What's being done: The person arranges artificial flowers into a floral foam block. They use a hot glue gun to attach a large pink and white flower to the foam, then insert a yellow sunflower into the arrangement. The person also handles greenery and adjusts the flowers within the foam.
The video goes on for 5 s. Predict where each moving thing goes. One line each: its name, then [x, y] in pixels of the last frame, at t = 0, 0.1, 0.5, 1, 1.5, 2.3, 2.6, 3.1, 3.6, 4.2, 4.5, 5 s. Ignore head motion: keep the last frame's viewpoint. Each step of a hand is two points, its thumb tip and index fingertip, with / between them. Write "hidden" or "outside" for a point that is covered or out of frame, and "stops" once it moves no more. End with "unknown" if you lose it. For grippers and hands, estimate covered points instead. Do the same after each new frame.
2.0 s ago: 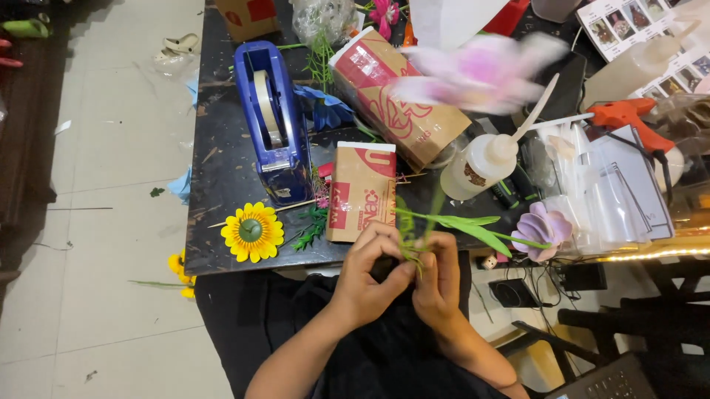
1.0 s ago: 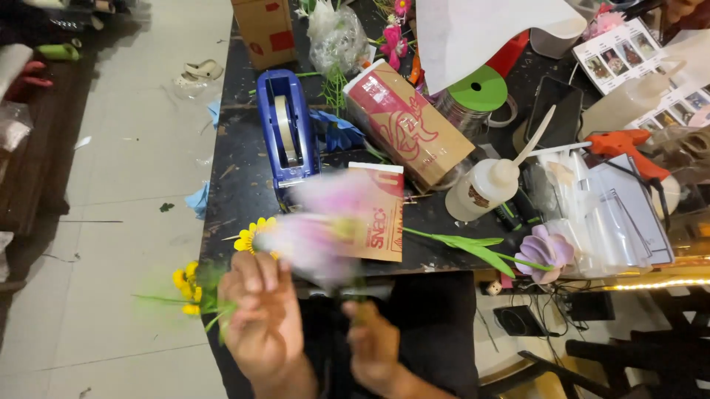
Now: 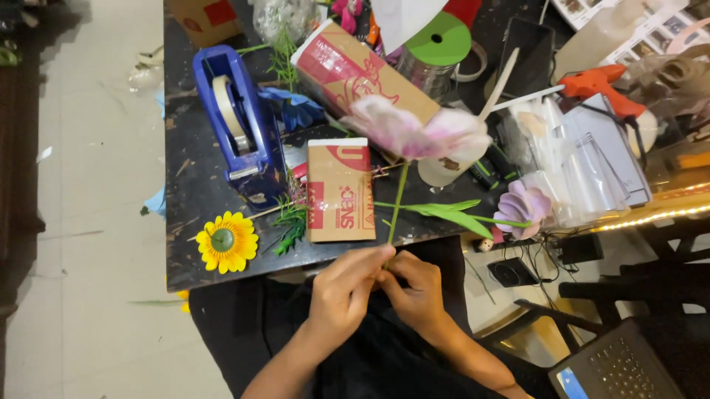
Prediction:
large pink and white flower: [413, 135] [371, 150] [338, 113] [347, 88] [330, 90] [372, 113] [405, 133] [419, 154] [425, 158] [433, 152] [441, 150] [436, 147]
black and green cutting pliers: [490, 168] [490, 168] [490, 168] [484, 164] [542, 164] [417, 299] [392, 298] [383, 299] [389, 296] [398, 288] stops
left hand: [367, 267]/[386, 246] [378, 265]/[392, 254] [377, 255]/[374, 222] [367, 259]/[360, 213] [361, 256]/[356, 213] [353, 274]/[364, 226] [349, 279]/[374, 234] [344, 289]/[373, 248] [348, 290]/[377, 248] [352, 285]/[387, 244] [356, 284]/[391, 241] [355, 278]/[390, 234]
right hand: [375, 272]/[379, 281] [378, 276]/[383, 284] [503, 178]/[501, 173] [470, 172]/[491, 154] [546, 180]/[566, 202] [434, 341]/[393, 303] [422, 329]/[371, 303] [411, 322]/[389, 322] [417, 321]/[395, 321] [424, 317]/[399, 316] stops

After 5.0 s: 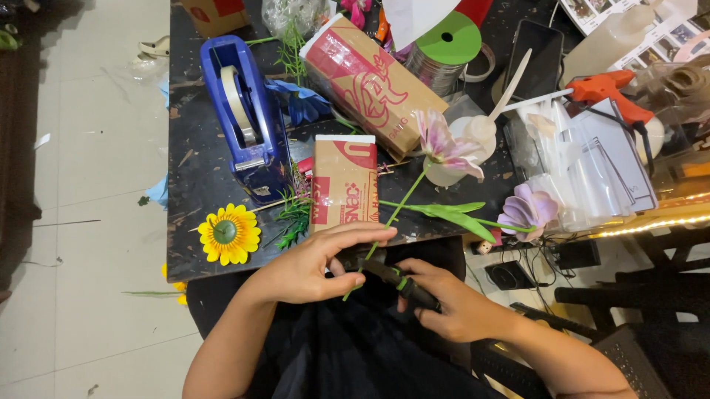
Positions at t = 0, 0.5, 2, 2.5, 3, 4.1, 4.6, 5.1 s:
large pink and white flower: [446, 149] [479, 168] [517, 241] [522, 299] [95, 235] [39, 109] [306, 157] [504, 171]
black and green cutting pliers: [404, 285] [404, 289] [393, 301] [389, 308] [389, 303] [504, 184] [480, 180] [477, 187]
left hand: [359, 277]/[396, 234] [391, 273]/[400, 235] [413, 263]/[416, 255] [414, 264]/[418, 255] [99, 226]/[143, 229] [167, 183]/[170, 181] [308, 230]/[312, 226] [393, 208]/[385, 196]
right hand: [424, 314]/[402, 311] [412, 310]/[389, 278] [375, 303]/[391, 310] [370, 314]/[379, 277] [376, 314]/[378, 290] [493, 207]/[512, 165] [460, 186]/[488, 154] [403, 203]/[405, 199]

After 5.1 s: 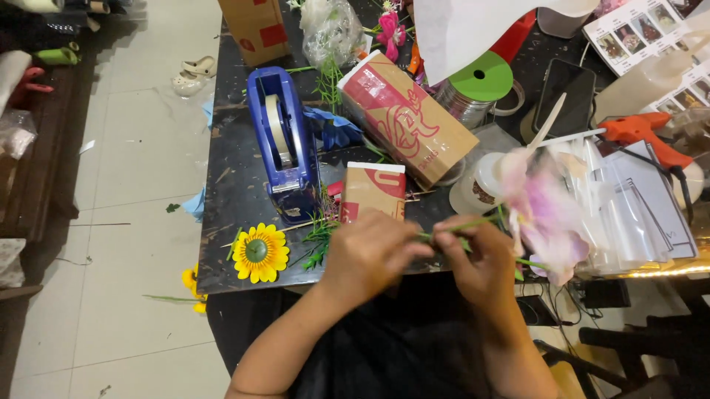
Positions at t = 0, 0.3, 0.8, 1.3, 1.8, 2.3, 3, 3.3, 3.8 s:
large pink and white flower: [540, 211] [486, 154] [560, 204] [454, 244] [470, 204] [466, 189] [482, 183] [468, 149] [488, 225]
small cardboard-wrapped foam block: [374, 197] [379, 213] [377, 219] [346, 229] [351, 234] [360, 232] [362, 246] [364, 250] [363, 244]
left hand: [425, 240]/[417, 227] [413, 218]/[380, 157] [413, 234]/[374, 211] [405, 249]/[362, 229] [405, 239]/[373, 225] [409, 239]/[377, 215] [396, 246]/[354, 206] [389, 244]/[344, 203] [383, 252]/[342, 211]
right hand: [433, 234]/[435, 229] [429, 203]/[428, 194] [441, 203]/[453, 194] [437, 262]/[452, 248] [404, 217]/[422, 201] [399, 206]/[414, 185] [399, 211]/[395, 195] [397, 193]/[400, 176] [385, 252]/[402, 202]

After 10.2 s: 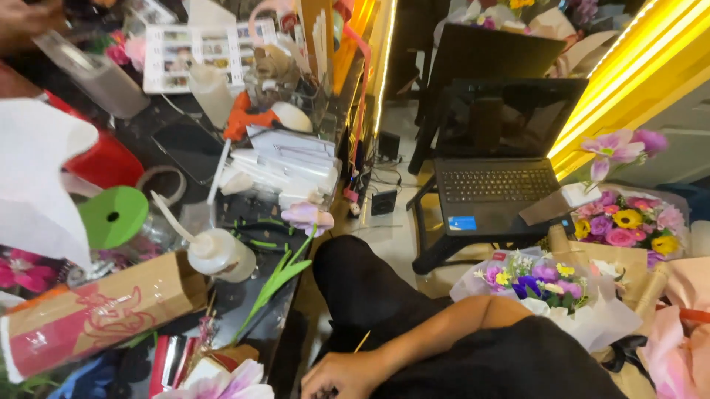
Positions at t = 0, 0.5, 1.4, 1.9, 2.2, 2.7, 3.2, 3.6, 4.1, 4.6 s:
wooden skewer: [362, 342] hidden hidden hidden hidden hidden hidden outside outside outside
right hand: outside outside [301, 395]/[292, 398] outside outside outside outside outside outside outside

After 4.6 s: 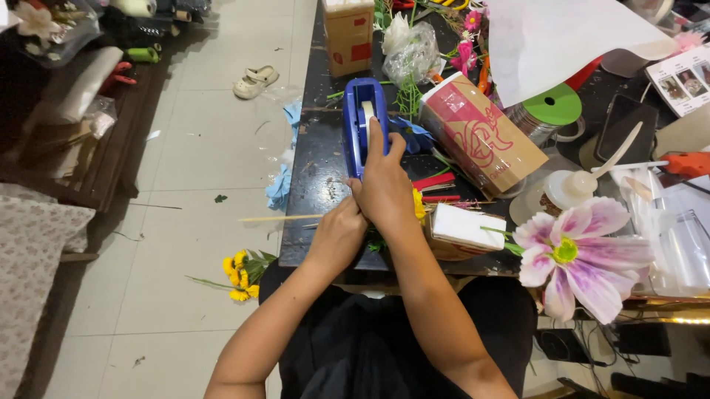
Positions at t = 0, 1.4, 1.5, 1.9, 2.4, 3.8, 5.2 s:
yellow sunflower: [417, 204] hidden hidden hidden hidden [295, 266] [419, 214]
wooden skewer: [283, 218] [267, 243] [262, 244] [271, 238] [276, 234] hidden [361, 279]
left hand: [358, 217]/[364, 217] [340, 238]/[343, 240] [338, 238]/[336, 242] [347, 235]/[349, 239] [351, 231]/[354, 234] [249, 265]/[263, 266] [370, 228]/[369, 225]
right hand: [349, 185]/[375, 123] [333, 189]/[374, 148] [339, 183]/[380, 144] [352, 182]/[381, 148] [345, 219]/[369, 174] [375, 225]/[365, 201] [372, 242]/[383, 236]

